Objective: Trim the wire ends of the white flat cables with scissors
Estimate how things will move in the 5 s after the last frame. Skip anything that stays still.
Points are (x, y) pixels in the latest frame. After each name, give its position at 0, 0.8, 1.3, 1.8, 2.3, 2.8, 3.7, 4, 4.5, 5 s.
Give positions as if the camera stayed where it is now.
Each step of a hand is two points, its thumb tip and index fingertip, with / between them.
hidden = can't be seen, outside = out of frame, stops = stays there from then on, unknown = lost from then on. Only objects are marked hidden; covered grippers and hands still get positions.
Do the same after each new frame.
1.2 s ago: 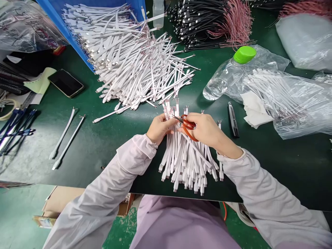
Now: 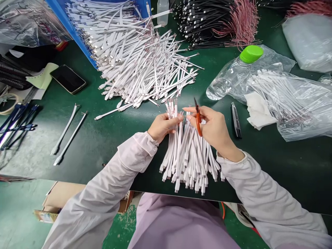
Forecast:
orange-handled scissors: (198, 118) (200, 119) (191, 131) (192, 131) (198, 123) (199, 122) (196, 115) (197, 114) (193, 114) (196, 113)
right hand: (188, 117)/(185, 115) (186, 123)/(189, 125) (180, 135)/(192, 144) (181, 137)/(192, 143) (199, 126)/(200, 128) (201, 125)/(202, 127) (189, 117)/(182, 108) (191, 116)/(184, 112) (189, 116)/(183, 112) (192, 115)/(186, 112)

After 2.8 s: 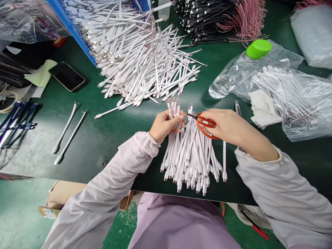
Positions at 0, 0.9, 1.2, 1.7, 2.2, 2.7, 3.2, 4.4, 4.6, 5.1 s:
orange-handled scissors: (201, 122) (198, 114) (200, 113) (196, 113) (199, 112) (196, 114) (204, 111) (201, 110) (197, 109) (195, 110)
right hand: (203, 124)/(204, 126) (192, 116)/(184, 107) (194, 115)/(186, 110) (192, 116)/(186, 111) (195, 114)/(188, 111) (193, 117)/(186, 113) (189, 118)/(188, 118) (191, 111)/(187, 104) (189, 109)/(183, 102) (190, 111)/(184, 105)

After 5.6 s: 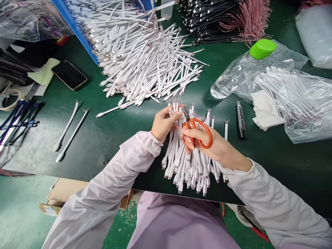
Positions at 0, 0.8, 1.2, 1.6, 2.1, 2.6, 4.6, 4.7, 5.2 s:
orange-handled scissors: (192, 127) (192, 123) (201, 117) (206, 113) (205, 111) (207, 112) (194, 116) (192, 115) (198, 112)
left hand: (184, 113)/(183, 107) (188, 115)/(185, 106) (185, 113)/(184, 110) (184, 109)/(184, 108) (186, 109)/(185, 110) (185, 110)/(184, 110) (187, 124)/(182, 119) (186, 120)/(181, 120) (185, 118)/(179, 116)
right hand: (181, 133)/(188, 140) (183, 124)/(187, 131) (197, 120)/(202, 122) (205, 114)/(207, 117) (201, 116)/(214, 117) (200, 118)/(219, 115) (186, 117)/(188, 117) (187, 115)/(188, 118) (193, 113)/(190, 113)

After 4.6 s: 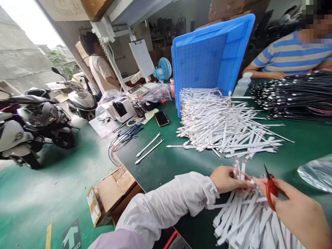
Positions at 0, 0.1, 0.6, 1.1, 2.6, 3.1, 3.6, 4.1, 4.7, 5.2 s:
orange-handled scissors: (270, 187) (266, 185) (276, 186) (279, 185) (276, 177) (267, 188) (273, 190) (274, 189) (270, 188) (273, 189)
bundle of white flat cables: (246, 214) (246, 216) (249, 222) stops
left hand: (259, 191)/(249, 183) (258, 187)/(249, 184) (257, 184)/(247, 178) (261, 184)/(248, 180) (263, 187)/(250, 181) (261, 183)/(246, 177) (260, 180)/(246, 179) (260, 180)/(244, 177) (258, 176)/(247, 175) (257, 174)/(246, 172)
right hand: (256, 183)/(258, 185) (258, 182)/(259, 185) (268, 183)/(262, 181) (275, 180)/(263, 171) (280, 180)/(270, 176) (266, 188)/(252, 170) (264, 185)/(256, 181) (266, 184)/(262, 187) (264, 185)/(255, 175) (276, 193)/(272, 192)

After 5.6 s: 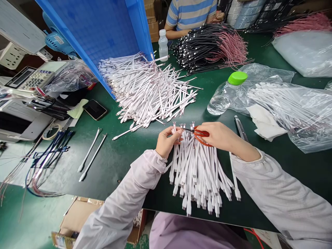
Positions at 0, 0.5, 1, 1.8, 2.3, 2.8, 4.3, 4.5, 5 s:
orange-handled scissors: (198, 134) (198, 134) (202, 128) (195, 130) (169, 156) (123, 201) (189, 135) (189, 135) (191, 132)
bundle of white flat cables: (189, 167) (189, 168) (189, 168) (189, 169) (189, 162) (190, 155) (188, 171) stops
right hand: (200, 135)/(200, 138) (200, 135)/(200, 138) (198, 129)/(199, 133) (192, 128)/(186, 126) unknown

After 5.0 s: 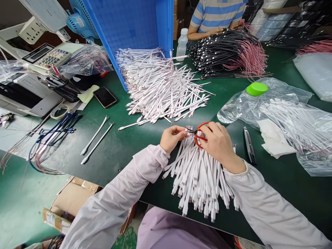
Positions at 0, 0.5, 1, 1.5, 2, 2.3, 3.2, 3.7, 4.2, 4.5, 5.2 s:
orange-handled scissors: (198, 134) (199, 135) (200, 133) (199, 134) (206, 132) (179, 153) (179, 159) (176, 157) stops
bundle of white flat cables: (193, 171) (194, 171) (194, 171) (194, 172) (203, 175) stops
left hand: (191, 132)/(185, 132) (191, 132)/(186, 134) (188, 130)/(186, 131) (191, 133)/(187, 134) (188, 131)/(189, 127) (173, 109)/(177, 109) (184, 105)/(186, 105) (182, 94)/(179, 98) (155, 93)/(155, 98) (159, 101)/(158, 104) (188, 99)/(184, 96)
right hand: (203, 133)/(199, 131) (204, 134)/(200, 131) (205, 131)/(199, 127) (204, 134)/(200, 130) (206, 131)/(198, 126) (180, 150)/(177, 154) (180, 157)/(175, 156) (182, 156)/(175, 155) (183, 155)/(176, 156) (182, 155)/(175, 156) (180, 155)/(173, 153)

